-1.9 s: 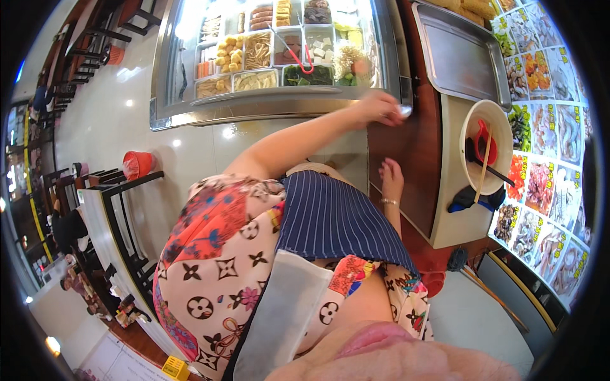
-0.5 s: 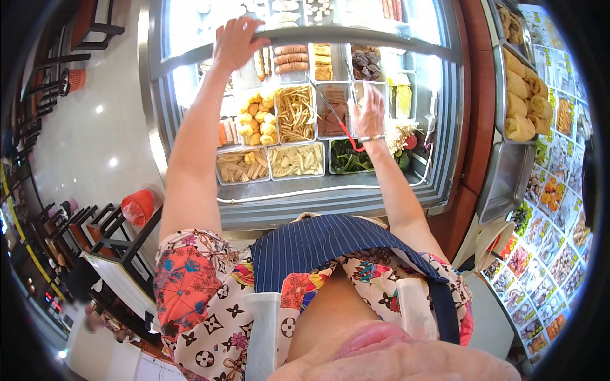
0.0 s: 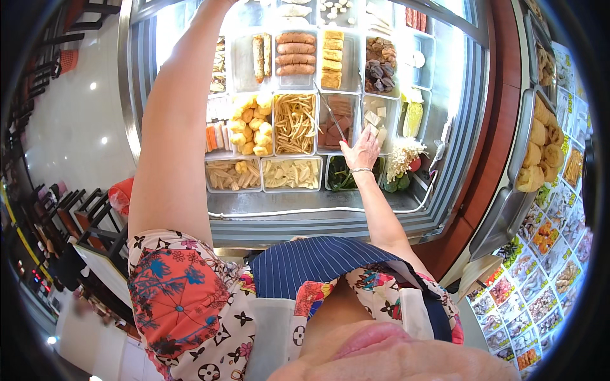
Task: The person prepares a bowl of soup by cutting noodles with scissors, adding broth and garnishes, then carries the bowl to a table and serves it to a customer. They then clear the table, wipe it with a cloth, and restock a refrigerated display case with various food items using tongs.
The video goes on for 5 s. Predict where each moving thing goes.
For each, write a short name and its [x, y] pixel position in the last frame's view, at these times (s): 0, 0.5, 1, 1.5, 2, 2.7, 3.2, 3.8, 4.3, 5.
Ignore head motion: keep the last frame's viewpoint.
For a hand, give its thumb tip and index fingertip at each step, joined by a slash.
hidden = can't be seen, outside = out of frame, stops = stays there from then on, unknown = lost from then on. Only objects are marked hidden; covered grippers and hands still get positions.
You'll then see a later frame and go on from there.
red-handled metal tongs: [347, 122] [300, 110] [267, 109] [274, 103] [271, 105] [356, 119] [290, 116] [308, 113] [359, 110] [397, 75]
sliding glass lid: [457, 14] [460, 7] [463, 9] [467, 16] [474, 22] outside outside outside outside outside
fried spring roll: [267, 55] [267, 55] [267, 55] [265, 50] [266, 51] [353, 55] [356, 63] stops
fried spring roll: [257, 58] [257, 58] [257, 58] [257, 58] [257, 58] [257, 58] [257, 58] [286, 61] [347, 62] [347, 62]
right hand: [345, 142]/[371, 125] [303, 141]/[317, 126] [257, 114]/[286, 97] [264, 109]/[270, 104] [262, 111]/[271, 104] [352, 134]/[364, 120] [285, 126]/[297, 114] [305, 130]/[308, 119] [349, 126]/[361, 121] [391, 94]/[397, 82]

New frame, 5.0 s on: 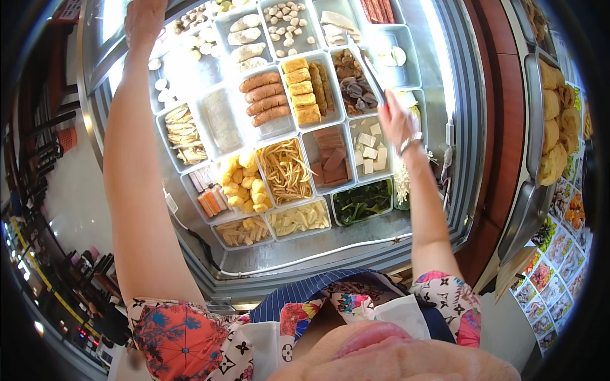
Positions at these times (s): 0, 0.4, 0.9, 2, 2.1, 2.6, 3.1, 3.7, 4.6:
red-handled metal tongs: [377, 88] [373, 27] [383, 43] [365, 153] [364, 165] [359, 168] [346, 161] stops
sliding glass lid: [107, 33] [118, 23] [112, 24] outside stops
stack of pale tofu slices: [339, 27] [348, 35] [350, 38] stops
clear plastic container: [290, 28] [290, 28] [290, 28] [290, 28] [290, 28] [290, 28] [290, 28] [286, 21] outside
batch of small beige meatballs: [287, 24] [287, 24] [287, 24] [287, 24] [287, 24] [287, 24] [287, 24] [279, 16] outside
left hand: outside outside outside [268, 14]/[261, 7] [271, 9]/[263, 4] [272, 8]/[267, 8] [253, 5]/[252, 6] outside [306, 14]/outside
right hand: [381, 106]/[385, 92] [388, 34]/[381, 29] [398, 56]/[400, 46] [367, 180]/[376, 169] [363, 190]/[372, 177] [356, 197]/[366, 180] [346, 195]/[356, 178] [346, 195]/[357, 176] [345, 192]/[358, 173]

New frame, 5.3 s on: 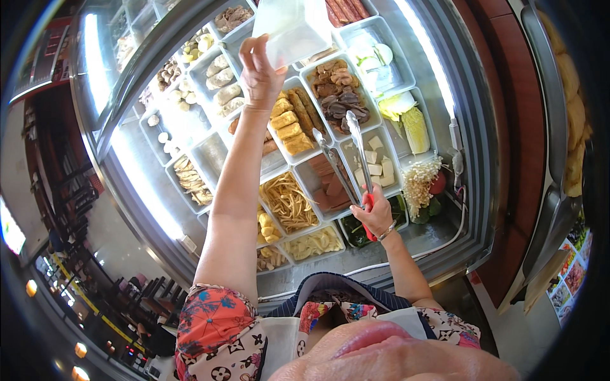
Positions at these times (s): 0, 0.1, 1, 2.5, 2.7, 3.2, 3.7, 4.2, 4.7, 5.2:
red-handled metal tongs: [351, 175] [350, 175] [379, 161] [363, 161] [369, 159] [342, 162] [371, 209] [377, 179] [376, 186] [375, 194]
clear plastic container: [294, 30] [278, 35] [317, 209] [308, 203] stops
clear plastic container: [211, 157] [211, 157] [211, 157] [196, 163] [230, 119] [485, 190] [540, 226] [530, 289] stops
left hand: [281, 58]/[266, 36] [277, 64]/[239, 45] [307, 193]/[293, 174] [175, 151]/[171, 146] [198, 136]/[191, 122] [346, 99]/[342, 59] [514, 160]/[505, 128] [377, 133]/[371, 117] [237, 136]/[239, 134] [217, 121]/[217, 119]
right hand: [352, 208]/[364, 187] [351, 209]/[363, 188] [370, 182]/[386, 171] [359, 183]/[372, 171] [358, 180]/[372, 168] [337, 187]/[351, 172] [362, 198]/[368, 179] [381, 189]/[375, 183] [382, 207]/[378, 200] [381, 220]/[379, 206]

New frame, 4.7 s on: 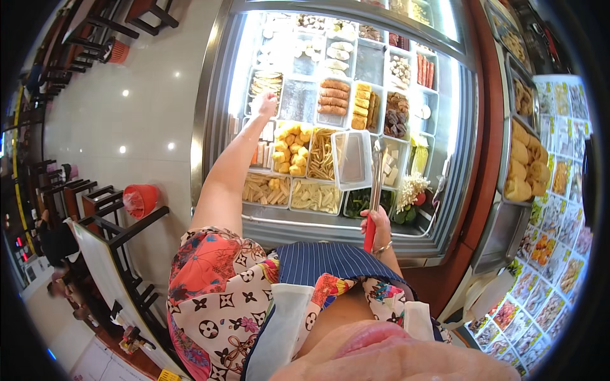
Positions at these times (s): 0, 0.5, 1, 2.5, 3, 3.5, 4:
red-handled metal tongs: [375, 193] [372, 199] [367, 199] [365, 194] [377, 195] [387, 185] [377, 179]
clear plastic container: [273, 50] [273, 50] [272, 38] [295, 42] [345, 103] [346, 152] [306, 112]
batch of white fish balls: [266, 43] [266, 43] [268, 34] [296, 53] [306, 67] [306, 67] hidden
left hand: [276, 98]/[277, 98] [279, 73]/[278, 72] [267, 65]/[266, 63] [276, 70]/[283, 69] [334, 148]/[336, 147] [355, 199]/[352, 197] [311, 160]/[309, 159]
right hand: [373, 210]/[369, 206] [369, 219]/[368, 211] [362, 219]/[363, 207] [361, 214]/[363, 204] [374, 210]/[369, 208] [383, 195]/[375, 198] [373, 188]/[370, 190]

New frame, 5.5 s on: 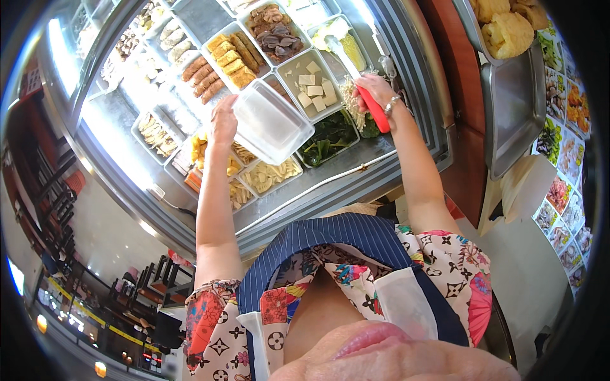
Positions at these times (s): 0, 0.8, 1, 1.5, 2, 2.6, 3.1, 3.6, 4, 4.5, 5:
red-handled metal tongs: [358, 83] [365, 78] [363, 67] [329, 16] [322, 7] [355, 66] [372, 89] [377, 119] [381, 131] [380, 129] [372, 123]
clear plastic container: [274, 127] [244, 141] [244, 144] [252, 144] [252, 147] [251, 142] [266, 131] stops
clear plastic container: [271, 119] [243, 137] [242, 140] [249, 141] [249, 143] [249, 138] [265, 127] stops
pale green gourd slices: [315, 2] [315, 2] [315, 2] [315, 2] [315, 2] [315, 2] [315, 2] [315, 2] [318, 1] [319, 2] outside
napa cabbage pieces: [341, 46] [340, 48] [336, 52] [346, 53] [346, 53] [344, 47] [344, 47] [360, 44] stops
left hand: [227, 108]/[235, 94] [214, 124]/[221, 104] [213, 127]/[218, 104] [231, 121]/[229, 103] [232, 122]/[228, 105] [237, 120]/[230, 95] [245, 86]/[239, 68] outside outside outside outside
right hand: [355, 79]/[354, 86] [369, 88]/[382, 85] [362, 71]/[373, 68] [331, 20]/[339, 17] [319, 10]/[324, 9] [358, 72]/[368, 67] [375, 98]/[383, 97] [375, 138]/[392, 131] [378, 154]/[395, 146] [375, 154]/[392, 144] [369, 147]/[387, 132]

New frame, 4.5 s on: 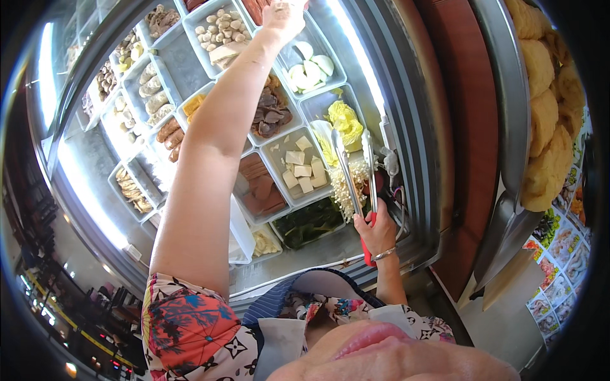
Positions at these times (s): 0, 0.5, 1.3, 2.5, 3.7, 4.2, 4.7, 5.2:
red-handled metal tongs: [360, 193] [352, 187] [324, 148] [323, 144] [323, 145] [335, 146] [326, 146] [299, 156]
clear plastic container: [308, 59] [303, 47] [291, 91] [311, 100] [262, 89] [222, 127] [210, 184] [253, 169]
pale green gourd slices: [310, 70] [305, 48] [305, 88] [326, 84] [318, 92] stops
left hand: [294, 12]/[302, 6] [295, 3]/outside [269, 91]/[246, 57] [295, 143]/[301, 113] [250, 124]/[213, 102] [207, 167]/[176, 152] [203, 224]/[198, 207] [252, 190]/[238, 181]
right hand: [354, 218]/[371, 208] [348, 211]/[367, 195] [322, 157]/[335, 154] [318, 145]/[325, 139] [319, 145]/[327, 146] [332, 152]/[343, 150] [327, 161]/[333, 156] [304, 166]/[307, 168]

